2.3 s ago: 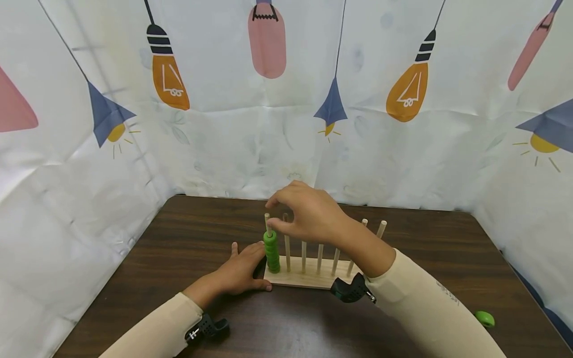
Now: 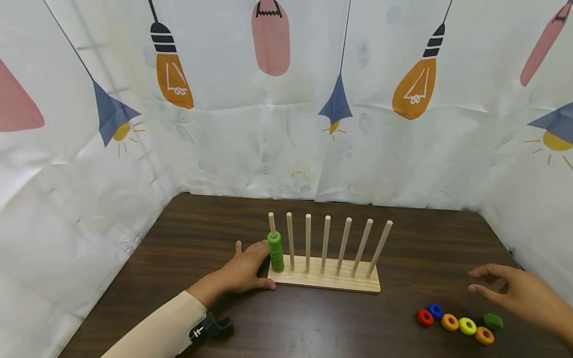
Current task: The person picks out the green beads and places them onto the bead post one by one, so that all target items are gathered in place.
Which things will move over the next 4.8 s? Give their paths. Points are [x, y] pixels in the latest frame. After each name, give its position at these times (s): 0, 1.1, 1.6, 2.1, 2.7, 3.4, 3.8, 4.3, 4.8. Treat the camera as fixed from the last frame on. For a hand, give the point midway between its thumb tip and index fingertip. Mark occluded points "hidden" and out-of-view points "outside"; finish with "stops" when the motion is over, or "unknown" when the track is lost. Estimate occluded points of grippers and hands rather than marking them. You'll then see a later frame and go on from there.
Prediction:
green wooden bead: [493, 321] [493, 321] [497, 320] [493, 303] [473, 288] [428, 255] [421, 240] [414, 226] [403, 218]
right hand: [465, 285] [477, 310] [482, 314] [487, 309] [465, 293] [421, 260] [413, 246] [406, 230] [393, 223]

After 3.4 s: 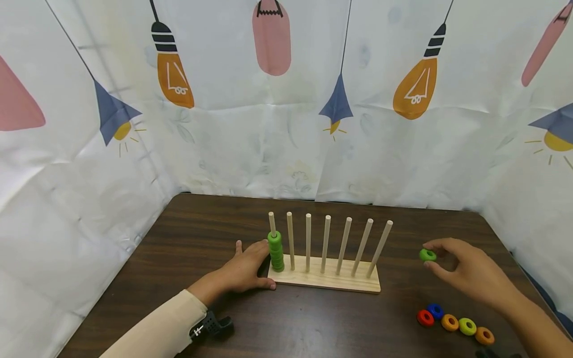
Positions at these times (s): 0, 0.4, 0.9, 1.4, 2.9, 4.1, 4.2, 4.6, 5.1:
green wooden bead: [428, 256] [421, 240] [414, 226] [402, 217] [349, 212] [305, 210] [301, 210] [284, 209] [273, 209]
right hand: [421, 260] [413, 246] [406, 230] [393, 224] [339, 217] [294, 214] [290, 214] [272, 213] [261, 214]

